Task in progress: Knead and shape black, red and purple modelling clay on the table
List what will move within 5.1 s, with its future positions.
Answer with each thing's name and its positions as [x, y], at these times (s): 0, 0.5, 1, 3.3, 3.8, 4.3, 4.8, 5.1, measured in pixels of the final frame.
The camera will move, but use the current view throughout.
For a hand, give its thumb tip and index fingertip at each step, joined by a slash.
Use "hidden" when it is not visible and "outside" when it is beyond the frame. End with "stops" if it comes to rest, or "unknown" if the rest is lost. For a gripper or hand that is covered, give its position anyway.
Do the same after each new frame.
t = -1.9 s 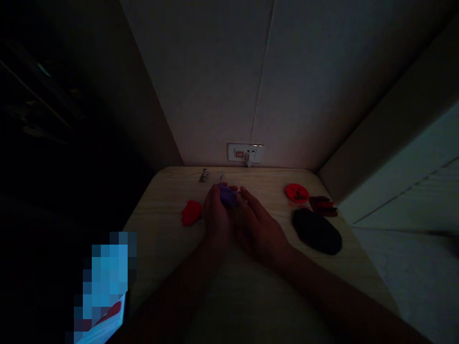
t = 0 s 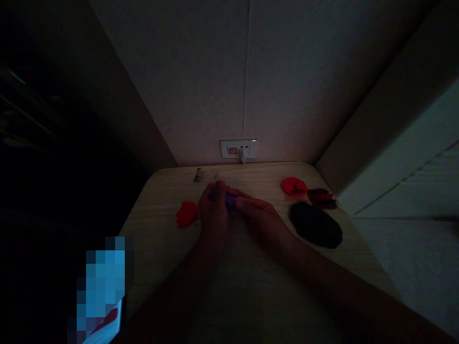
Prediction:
purple clay in plastic wrapper: [229, 200] [227, 201] [223, 200] [218, 199] [219, 197] [214, 197] stops
left hand: [219, 178]/[223, 189] [217, 181]/[220, 193] [212, 179]/[217, 194] [207, 187]/[215, 193] [206, 188]/[211, 190] [206, 190]/[206, 186] [209, 191]/[208, 191] [207, 191]/[205, 190]
right hand: [235, 202]/[226, 198] [230, 215]/[227, 195] [230, 225]/[223, 193] [237, 227]/[224, 200] [237, 233]/[232, 198] [233, 234]/[222, 200] [227, 235]/[218, 200] [227, 233]/[217, 200]

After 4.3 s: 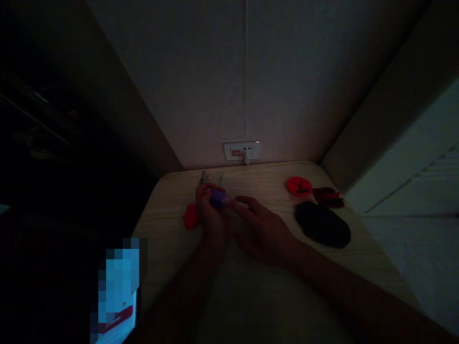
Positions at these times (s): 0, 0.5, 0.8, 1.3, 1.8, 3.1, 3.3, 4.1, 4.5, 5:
purple clay in plastic wrapper: [219, 199] [218, 200] [217, 201] [213, 203] [212, 201] [245, 197] [250, 199] [251, 199] [250, 201] [249, 203]
left hand: [211, 192]/[211, 188] [214, 194]/[213, 193] [212, 193]/[211, 192] [208, 195]/[203, 194] [206, 195]/[200, 191] [253, 198]/[248, 184] [255, 203]/[251, 185] [258, 202]/[260, 198] [262, 209]/[254, 194] [260, 210]/[253, 196]
right hand: [239, 234]/[227, 202] [233, 236]/[223, 202] [233, 234]/[222, 201] [229, 238]/[213, 211] [228, 239]/[215, 208] [261, 196]/[261, 200] [253, 205]/[260, 205] [267, 199]/[260, 196] [269, 197]/[265, 195] [266, 203]/[257, 197]

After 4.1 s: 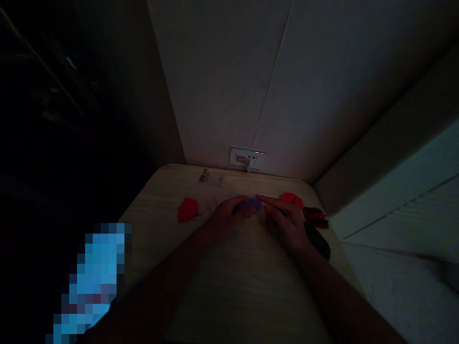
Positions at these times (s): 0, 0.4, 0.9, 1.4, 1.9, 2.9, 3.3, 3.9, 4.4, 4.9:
purple clay in plastic wrapper: [248, 204] [247, 206] [245, 208] [246, 207] [251, 196] [248, 194] [246, 196] [247, 198] [247, 200] [253, 205]
left hand: [255, 208]/[255, 205] [257, 215]/[252, 200] [254, 216]/[251, 202] [254, 215]/[252, 202] [251, 203]/[243, 188] [238, 188]/[235, 189] [235, 191]/[236, 193] [235, 193]/[235, 199] [238, 197]/[238, 204] [245, 208]/[246, 209]
right hand: [264, 207]/[257, 203] [265, 205]/[262, 203] [262, 210]/[254, 203] [255, 211]/[254, 204] [263, 199]/[264, 201] [258, 204]/[261, 210] [256, 207]/[260, 213] [257, 206]/[261, 212] [260, 207]/[260, 195] [264, 208]/[259, 210]

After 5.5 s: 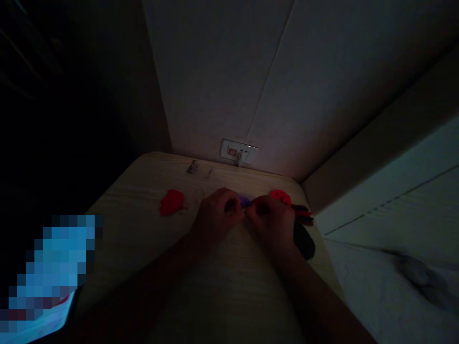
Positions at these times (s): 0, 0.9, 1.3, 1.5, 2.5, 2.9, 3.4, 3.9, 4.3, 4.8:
purple clay in plastic wrapper: [245, 202] [245, 202] [243, 209] [240, 211] [231, 205] [241, 195] [240, 193] [241, 192] [246, 189] [242, 184]
left hand: [236, 208]/[238, 208] [239, 203]/[239, 191] [247, 201]/[249, 199] [243, 196]/[246, 198] [223, 183]/[228, 190] [228, 186]/[226, 183] [232, 185]/[224, 185] [239, 190]/[228, 181] [251, 202]/[251, 208] [243, 199]/[238, 208]
right hand: [252, 206]/[252, 209] [257, 204]/[257, 205] [255, 204]/[256, 207] [253, 202]/[254, 206] [245, 205]/[244, 213] [252, 198]/[252, 205] [250, 196]/[251, 210] [250, 200]/[249, 210] [250, 202]/[250, 214] [252, 197]/[250, 207]

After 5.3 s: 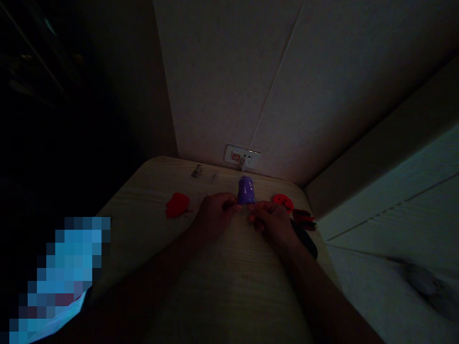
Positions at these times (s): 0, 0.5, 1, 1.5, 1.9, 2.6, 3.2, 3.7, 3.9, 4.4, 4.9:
purple clay in plastic wrapper: [246, 191] [250, 190] [249, 191] [248, 192] [235, 196] [236, 207] [239, 218] stops
left hand: [241, 206]/[236, 212] [246, 203]/[243, 206] [246, 205]/[239, 215] [247, 209]/[244, 215] [248, 201]/[243, 195] [242, 213]/[238, 210] [244, 226]/[242, 218] [240, 224]/[241, 210] [239, 225]/[240, 204] stops
right hand: [248, 208]/[251, 212] [246, 208]/[255, 213] [247, 208]/[253, 216] [250, 206]/[256, 214] [241, 215]/[244, 215] [245, 215]/[244, 214] [244, 221]/[242, 212] [237, 223]/[237, 211] [235, 227]/[237, 212] [235, 228]/[240, 214] [235, 229]/[237, 217]

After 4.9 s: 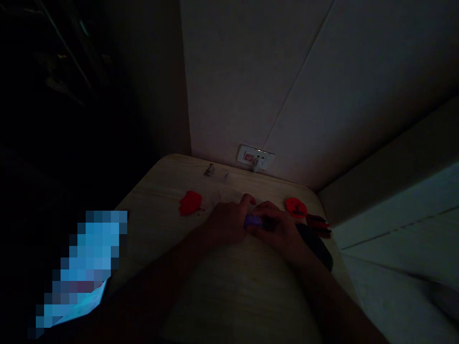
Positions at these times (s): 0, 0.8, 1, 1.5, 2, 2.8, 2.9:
left hand: [250, 228]/[253, 204] [254, 234]/[255, 209] [254, 234]/[255, 209] [246, 225]/[254, 209] [245, 222]/[251, 205] [258, 225]/[256, 210] [265, 225]/[257, 207]
right hand: [248, 231]/[250, 219] [246, 238]/[244, 230] [247, 237]/[247, 231] [258, 218]/[258, 227] [261, 210]/[260, 217] [306, 193]/[302, 195] [304, 192]/[300, 187]

